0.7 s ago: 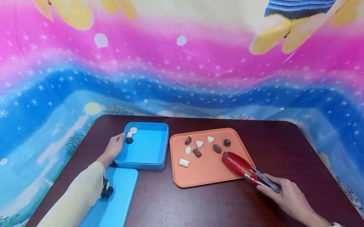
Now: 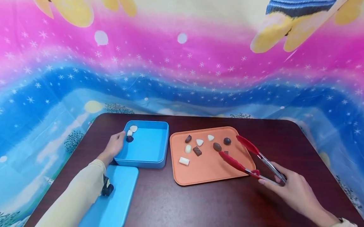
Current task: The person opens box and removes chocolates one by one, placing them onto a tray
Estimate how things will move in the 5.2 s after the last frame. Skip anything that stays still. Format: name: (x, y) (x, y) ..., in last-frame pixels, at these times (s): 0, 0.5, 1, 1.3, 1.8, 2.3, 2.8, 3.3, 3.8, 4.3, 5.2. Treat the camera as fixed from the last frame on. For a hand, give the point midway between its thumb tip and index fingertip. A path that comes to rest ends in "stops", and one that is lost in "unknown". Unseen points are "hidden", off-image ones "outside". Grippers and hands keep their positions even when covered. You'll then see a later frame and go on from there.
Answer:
red-tipped metal tongs: (257, 164) (232, 155) (204, 146) (183, 145) (166, 140) (160, 137) (156, 136) (154, 135) stops
right hand: (266, 171) (242, 157) (210, 151) (192, 150) (172, 143) (164, 140) (158, 137) (156, 136) (154, 136) (154, 137) (157, 133)

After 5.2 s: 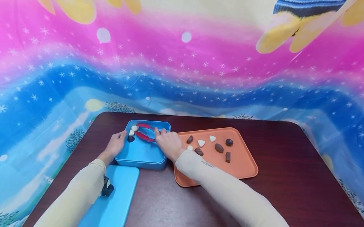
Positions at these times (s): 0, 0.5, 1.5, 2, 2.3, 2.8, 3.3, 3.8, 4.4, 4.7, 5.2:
red-tipped metal tongs: (154, 135) (154, 135) (158, 137) (161, 139) (163, 139) (177, 140) (199, 147) (216, 155) (237, 162) (241, 166) (239, 171)
white heart-like chocolate: (135, 128) (134, 127) (135, 127) (137, 126) (139, 127) (152, 124) (172, 129) (188, 137) (210, 143) (210, 150) (209, 156)
right hand: (158, 133) (159, 135) (164, 141) (169, 143) (173, 145) (188, 147) (209, 154) (227, 161) (249, 169) (251, 173) (250, 177)

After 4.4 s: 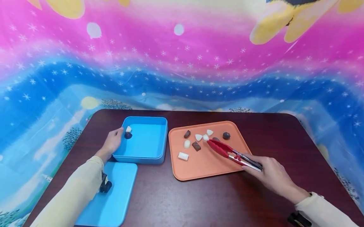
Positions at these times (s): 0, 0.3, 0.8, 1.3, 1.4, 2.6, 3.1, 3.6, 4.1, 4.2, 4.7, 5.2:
red-tipped metal tongs: (234, 155) (237, 160) (236, 165) (238, 163) (238, 162) (217, 146) (209, 147) (199, 143) (177, 140) (171, 140) (161, 139) (155, 138)
white heart-like chocolate: (206, 137) (207, 145) (205, 151) (208, 147) stops
right hand: (245, 162) (247, 165) (247, 170) (250, 167) (251, 166) (228, 154) (217, 153) (206, 146) (183, 145) (179, 144) (165, 140) (158, 140)

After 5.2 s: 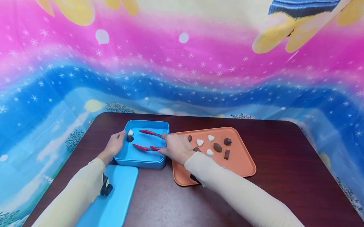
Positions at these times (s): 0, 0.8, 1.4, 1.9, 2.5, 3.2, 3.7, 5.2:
red-tipped metal tongs: (157, 142) (150, 142) (150, 142) (155, 143) (171, 147) (193, 152) (205, 162) (228, 171)
dark round fluted chocolate: (130, 139) (130, 139) (130, 136) (132, 134) (147, 137) (167, 142) (178, 150) (198, 165)
right hand: (160, 144) (154, 149) (153, 146) (161, 145) (179, 152) (202, 157) (215, 167) (234, 176)

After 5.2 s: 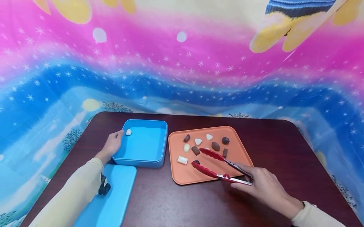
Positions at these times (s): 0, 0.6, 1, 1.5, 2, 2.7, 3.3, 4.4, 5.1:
red-tipped metal tongs: (226, 170) (215, 162) (206, 155) (195, 150) (182, 144) (165, 138) (155, 140) (153, 135) (169, 138)
white round chocolate: (129, 132) (129, 132) (129, 132) (129, 132) (129, 132) (129, 132) (129, 132) (132, 129) (146, 129)
right hand: (232, 174) (224, 165) (215, 160) (203, 156) (191, 152) (171, 141) (159, 141) (157, 139) (177, 142)

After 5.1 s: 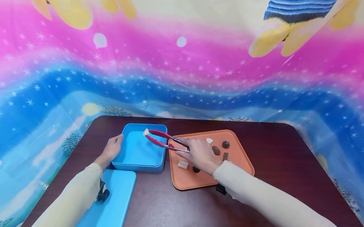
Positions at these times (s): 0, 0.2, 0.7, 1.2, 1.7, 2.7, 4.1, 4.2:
red-tipped metal tongs: (169, 142) (177, 146) (197, 152) (213, 161) (229, 170) (245, 180) (249, 174) (249, 172)
white round chocolate: (146, 132) (152, 135) (171, 140) (185, 145) (200, 152) (215, 163) (221, 165) (221, 165)
right hand: (178, 146) (186, 150) (208, 159) (224, 167) (241, 178) (258, 188) (260, 180) (259, 179)

